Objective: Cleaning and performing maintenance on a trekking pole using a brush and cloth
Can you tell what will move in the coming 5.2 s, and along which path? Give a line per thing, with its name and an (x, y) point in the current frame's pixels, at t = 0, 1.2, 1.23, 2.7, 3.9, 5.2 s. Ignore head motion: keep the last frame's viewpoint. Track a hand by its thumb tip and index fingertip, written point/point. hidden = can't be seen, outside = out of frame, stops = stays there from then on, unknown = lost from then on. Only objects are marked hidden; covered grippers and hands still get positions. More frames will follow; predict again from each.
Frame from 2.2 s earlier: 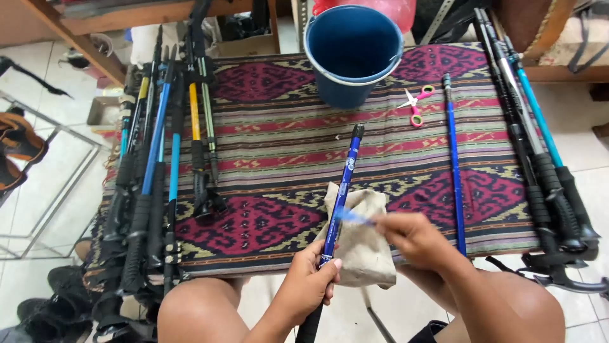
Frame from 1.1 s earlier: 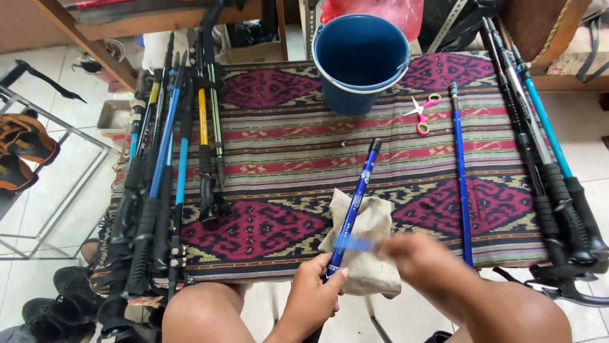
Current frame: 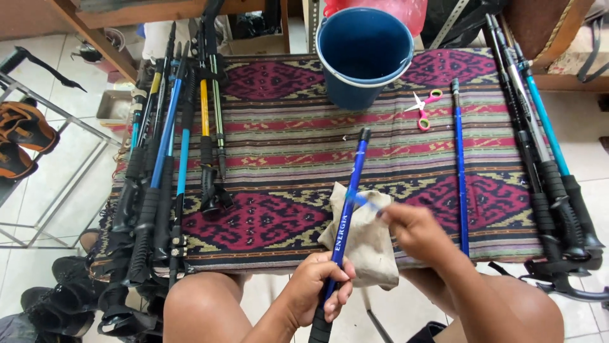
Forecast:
dark blue trekking pole with black grip: (348, 205) (352, 179) (351, 177) (331, 159) (289, 152) (361, 305)
blue toothbrush: (369, 205) (370, 222) (366, 232) (385, 130) (394, 74) outside
left hand: (339, 276)/(350, 273) (341, 255)/(342, 231) (341, 254)/(341, 230) (322, 227)/(320, 227) (295, 203)/(300, 209) outside
right hand: (389, 223)/(379, 223) (396, 240)/(384, 228) (396, 240)/(386, 236) (397, 162)/(403, 147) (418, 92)/(408, 88) outside

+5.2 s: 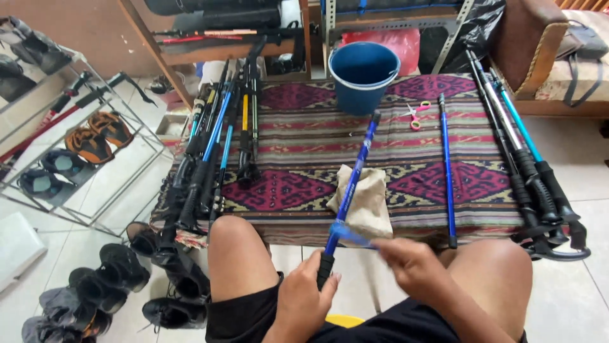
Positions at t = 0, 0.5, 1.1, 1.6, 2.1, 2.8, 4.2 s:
dark blue trekking pole with black grip: (346, 200) (356, 201) (350, 206) (344, 209) (349, 217) (342, 210) (347, 214)
blue toothbrush: (358, 238) (360, 257) (365, 252) (361, 235) (370, 219) (353, 261) (358, 256)
left hand: (336, 278)/(328, 260) (341, 284)/(332, 260) (339, 277)/(339, 263) (344, 281)/(336, 272) (344, 282)/(343, 281) (332, 276)/(342, 270) (340, 283)/(340, 279)
right hand: (386, 259)/(373, 246) (390, 275)/(376, 266) (398, 274)/(374, 259) (380, 254)/(371, 249) (387, 239)/(378, 238) (375, 275)/(363, 279) (381, 269)/(371, 272)

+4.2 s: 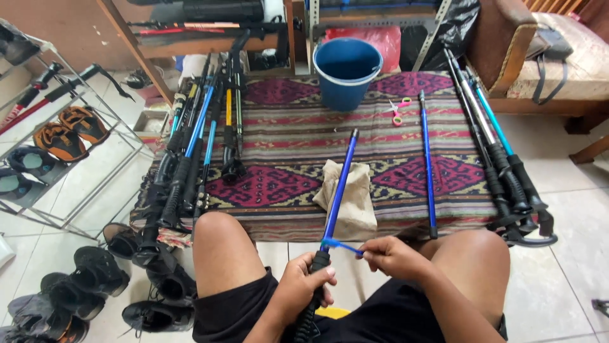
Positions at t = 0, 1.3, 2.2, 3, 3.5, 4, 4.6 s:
dark blue trekking pole with black grip: (335, 205) (343, 206) (340, 206) (331, 202) (316, 158) (317, 154) (324, 156)
blue toothbrush: (346, 247) (358, 229) (359, 222) (348, 214) (317, 177) (321, 160) (334, 141)
left hand: (330, 272)/(329, 268) (319, 258)/(326, 257) (317, 257)/(324, 249) (328, 267)/(320, 253) (308, 209)/(298, 194) (304, 203)/(297, 189) (300, 212)/(301, 188)
right hand: (368, 258)/(360, 261) (375, 242)/(369, 250) (376, 237)/(374, 246) (372, 228)/(371, 235) (342, 202)/(345, 212) (347, 191)/(342, 197) (368, 177)/(357, 179)

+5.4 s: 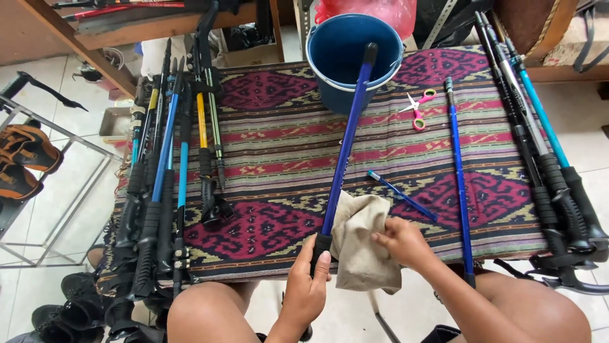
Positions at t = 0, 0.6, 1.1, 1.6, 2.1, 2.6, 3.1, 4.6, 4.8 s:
dark blue trekking pole with black grip: (338, 181) (376, 235) (379, 217) (363, 267) (362, 209) (379, 258) (367, 269) (357, 273) (353, 283)
beige cloth: (364, 241) (369, 215) (353, 234) (351, 248) (345, 240) (372, 215) (357, 239) (384, 205) (357, 208)
left hand: (326, 257)/(323, 236) (347, 299)/(353, 304) (343, 295)/(353, 302) (368, 321)/(361, 318) (357, 328)/(351, 327) (362, 338)/(353, 328) (366, 282)/(372, 295) (341, 294)/(362, 311) (340, 287)/(359, 310)
right hand: (375, 239)/(380, 238) (407, 185)/(412, 185) (368, 246)/(373, 246) (382, 219)/(385, 222) (341, 268)/(346, 261) (420, 179)/(429, 176) (387, 210)/(390, 207) (419, 177)/(411, 164) (395, 192)/(400, 186)

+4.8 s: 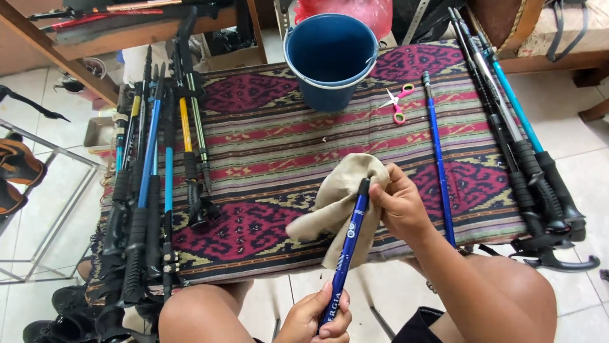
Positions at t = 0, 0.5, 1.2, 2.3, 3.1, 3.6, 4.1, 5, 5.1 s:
dark blue trekking pole with black grip: (340, 278) (329, 274) (309, 275) (295, 278) (298, 275) (299, 281) (295, 285) (300, 288) (299, 289)
blue toothbrush: hidden hidden (379, 166) (347, 192) (344, 194) (342, 199) (342, 185) (340, 194) (335, 210)
beige cloth: (341, 205) (335, 209) (310, 202) stops
left hand: (327, 283)/(346, 304) (316, 293)/(338, 296) (314, 221)/(334, 225) (302, 235)/(313, 232) (302, 231)/(315, 234) (309, 236)/(312, 231) (300, 232)/(318, 234) (307, 235)/(323, 237) (306, 238)/(321, 238)
right hand: (375, 187)/(379, 182) (361, 185)/(355, 163) (390, 185)/(385, 179) (361, 202)/(354, 200) (356, 203)/(349, 200) (351, 209)/(342, 206) (356, 198)/(346, 201) (356, 204)/(349, 208) (352, 217)/(347, 224)

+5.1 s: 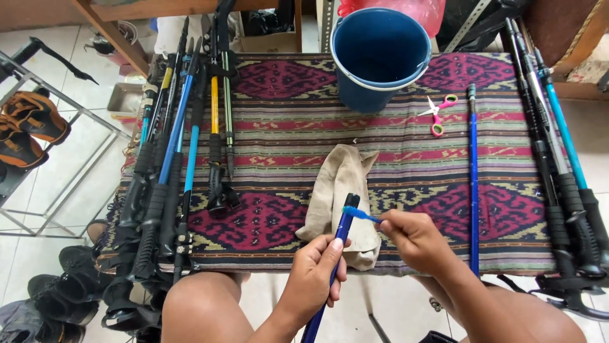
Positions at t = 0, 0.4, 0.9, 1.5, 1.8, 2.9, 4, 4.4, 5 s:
dark blue trekking pole with black grip: (324, 295) (324, 296) (321, 298) (321, 299) (317, 305) stops

